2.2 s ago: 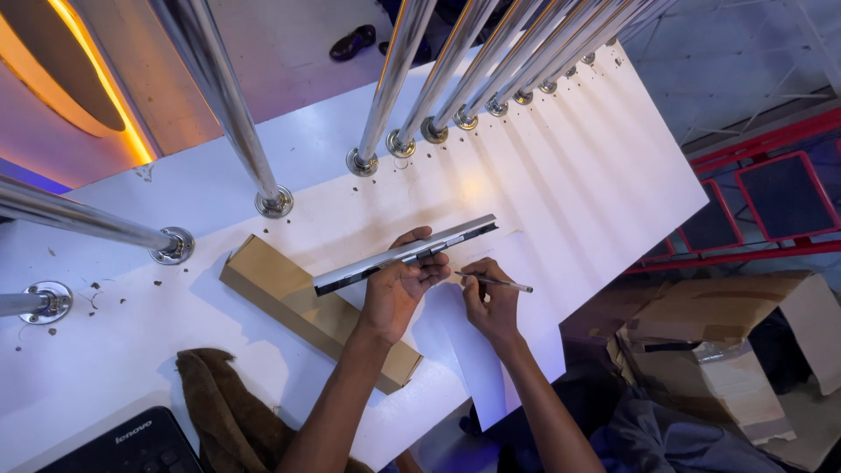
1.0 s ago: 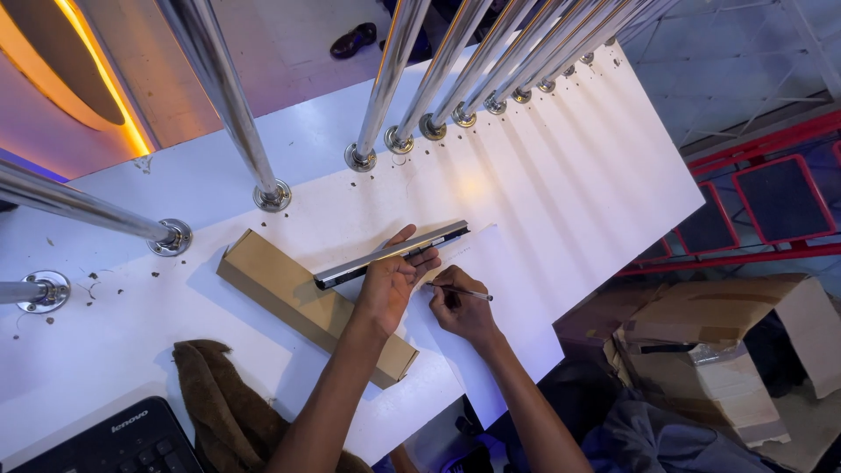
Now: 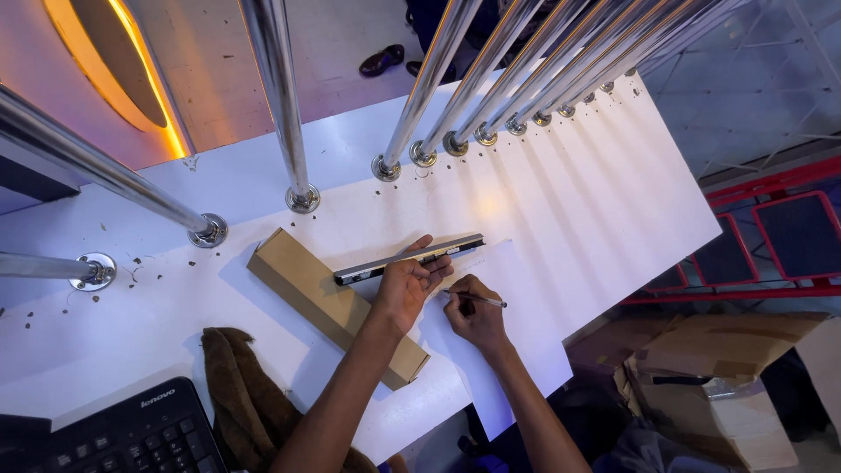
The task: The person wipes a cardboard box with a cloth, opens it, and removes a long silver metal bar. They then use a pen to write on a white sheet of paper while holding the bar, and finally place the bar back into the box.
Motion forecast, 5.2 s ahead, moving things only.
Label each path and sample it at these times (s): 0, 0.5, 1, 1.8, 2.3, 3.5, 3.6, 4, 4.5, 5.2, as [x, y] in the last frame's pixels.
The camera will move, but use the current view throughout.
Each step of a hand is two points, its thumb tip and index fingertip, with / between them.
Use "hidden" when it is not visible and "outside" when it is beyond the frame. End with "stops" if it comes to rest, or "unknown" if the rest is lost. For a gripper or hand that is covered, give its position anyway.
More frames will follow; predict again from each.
long silver bar (laptop battery): [409, 259] [408, 257] [408, 255] [407, 256] [409, 260] [466, 254] stops
pen: [474, 297] [477, 293] [478, 289] [480, 288] [483, 293] [558, 292] [559, 294] [560, 297] [555, 299] [550, 300]
left hand: [423, 273]/[428, 237] [422, 273]/[428, 237] [423, 273]/[429, 236] [422, 275]/[429, 238] [423, 275]/[430, 236] [453, 263]/[468, 242] [456, 266]/[470, 243] [464, 269]/[474, 243] [465, 268]/[472, 246] [461, 261]/[468, 245]
right hand: [452, 295]/[449, 294] [453, 292]/[451, 291] [456, 291]/[454, 290] [458, 289]/[456, 289] [458, 290]/[456, 290] [550, 273]/[550, 259] [552, 274]/[551, 260] [553, 279]/[552, 262] [547, 281]/[548, 266] [538, 280]/[540, 266]

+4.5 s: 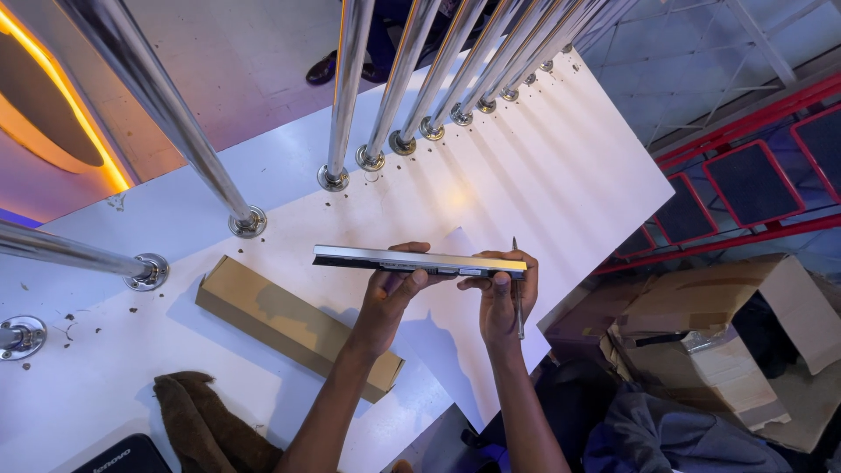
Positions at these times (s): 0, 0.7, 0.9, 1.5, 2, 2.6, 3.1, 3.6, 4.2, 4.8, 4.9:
right hand: [506, 273]/[508, 256] [497, 272]/[501, 257] [498, 272]/[501, 256] [496, 272]/[500, 256] [499, 273]/[499, 256] [497, 272]/[497, 254] [500, 274]/[506, 247] [500, 273]/[508, 242] [498, 270]/[507, 238] stops

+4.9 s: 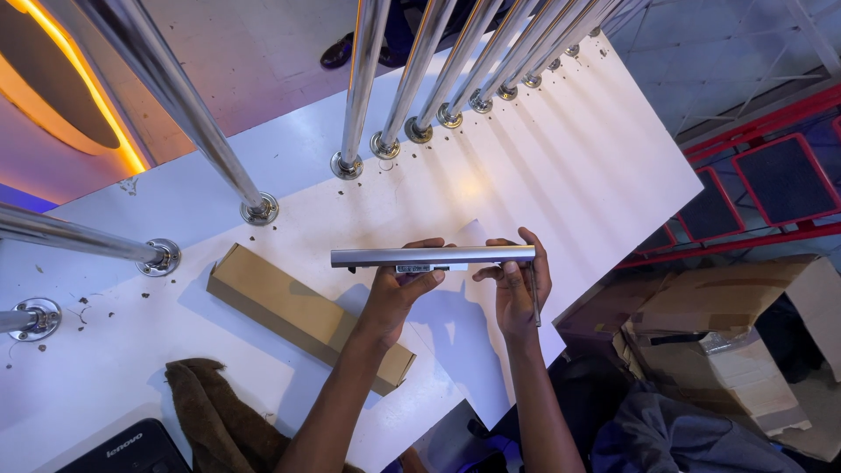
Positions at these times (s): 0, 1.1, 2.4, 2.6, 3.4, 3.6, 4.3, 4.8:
long silver bar (laptop battery): [432, 258] [412, 249] [399, 247] [397, 245] [397, 248] [398, 247] [396, 244] [393, 273]
pen: [534, 282] [522, 284] [464, 267] [459, 267] [461, 271] [458, 269] [467, 272] hidden
left hand: [439, 275]/[436, 244] [388, 239]/[412, 229] [379, 240]/[397, 226] [377, 242]/[396, 227] [376, 245]/[393, 229] [376, 244]/[392, 231] [378, 242]/[395, 225] [349, 300]/[403, 265]
right hand: [510, 263]/[524, 229] [523, 260]/[503, 237] [436, 267]/[433, 265] [436, 270]/[432, 269] [437, 269]/[433, 269] [438, 270]/[432, 269] [442, 266]/[437, 268] [436, 274]/[444, 287]

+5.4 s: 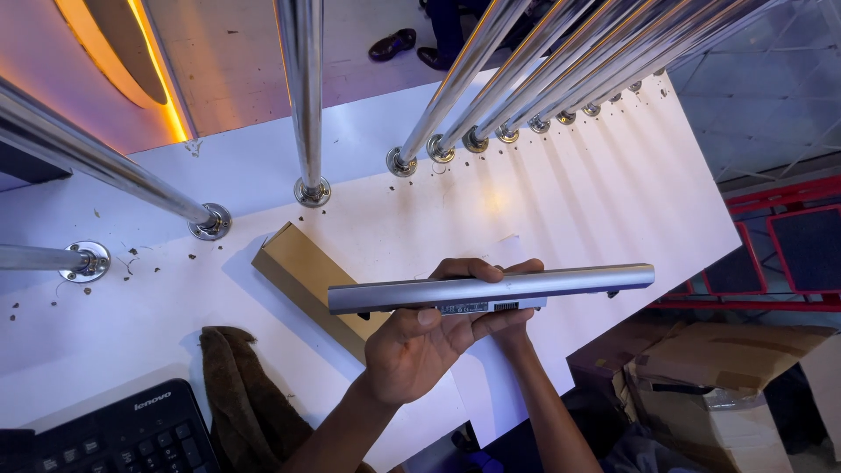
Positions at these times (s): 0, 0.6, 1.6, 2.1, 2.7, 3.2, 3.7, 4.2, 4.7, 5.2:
long silver bar (laptop battery): [491, 289] [497, 293] [433, 241] [420, 252] [421, 249] [432, 245] stops
pen: hidden hidden [520, 286] [502, 285] [503, 281] [510, 281] [516, 281] [508, 278] [510, 279] [524, 275]
left hand: [440, 316]/[497, 279] [444, 320]/[499, 284] [425, 252]/[437, 224] [421, 261]/[423, 235] [417, 268]/[419, 233] [410, 250]/[425, 223] stops
right hand: [480, 304]/[486, 317] [478, 293]/[486, 311] [495, 278]/[487, 281] [479, 279]/[475, 278] [482, 279]/[477, 278] [485, 275]/[480, 275] [490, 274]/[486, 273] [485, 274]/[481, 275] [488, 275]/[485, 274] [497, 271]/[493, 270]

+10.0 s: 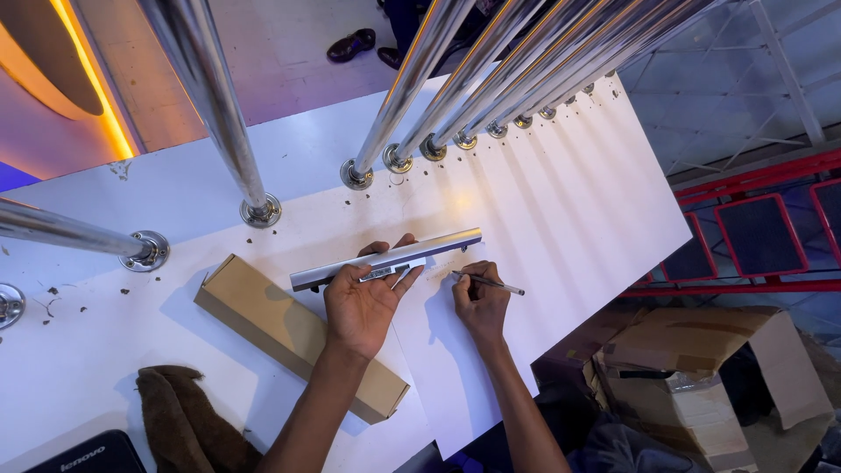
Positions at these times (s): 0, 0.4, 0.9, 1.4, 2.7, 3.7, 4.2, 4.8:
long silver bar (laptop battery): [386, 259] [386, 260] [388, 257] [411, 353] [433, 367] [408, 366] [354, 376] [342, 402]
pen: [489, 282] [494, 281] [504, 268] [491, 397] [408, 464] [414, 458] [410, 453] [423, 464]
long narrow cardboard box: [301, 339] [301, 339] [301, 339] [301, 339] [338, 381] [333, 370] [340, 352] [323, 408]
left hand: [366, 267]/[380, 244] [366, 266]/[380, 243] [368, 262]/[385, 238] [414, 344]/[425, 333] [336, 384]/[352, 379] [337, 377]/[339, 363] [319, 377]/[311, 365] [311, 428]/[319, 425]
right hand: [466, 276]/[463, 276] [472, 275]/[470, 274] [485, 266]/[470, 278] [453, 393]/[480, 358] [390, 423]/[416, 420] [398, 415]/[421, 419] [398, 409]/[415, 405] [402, 426]/[415, 416]

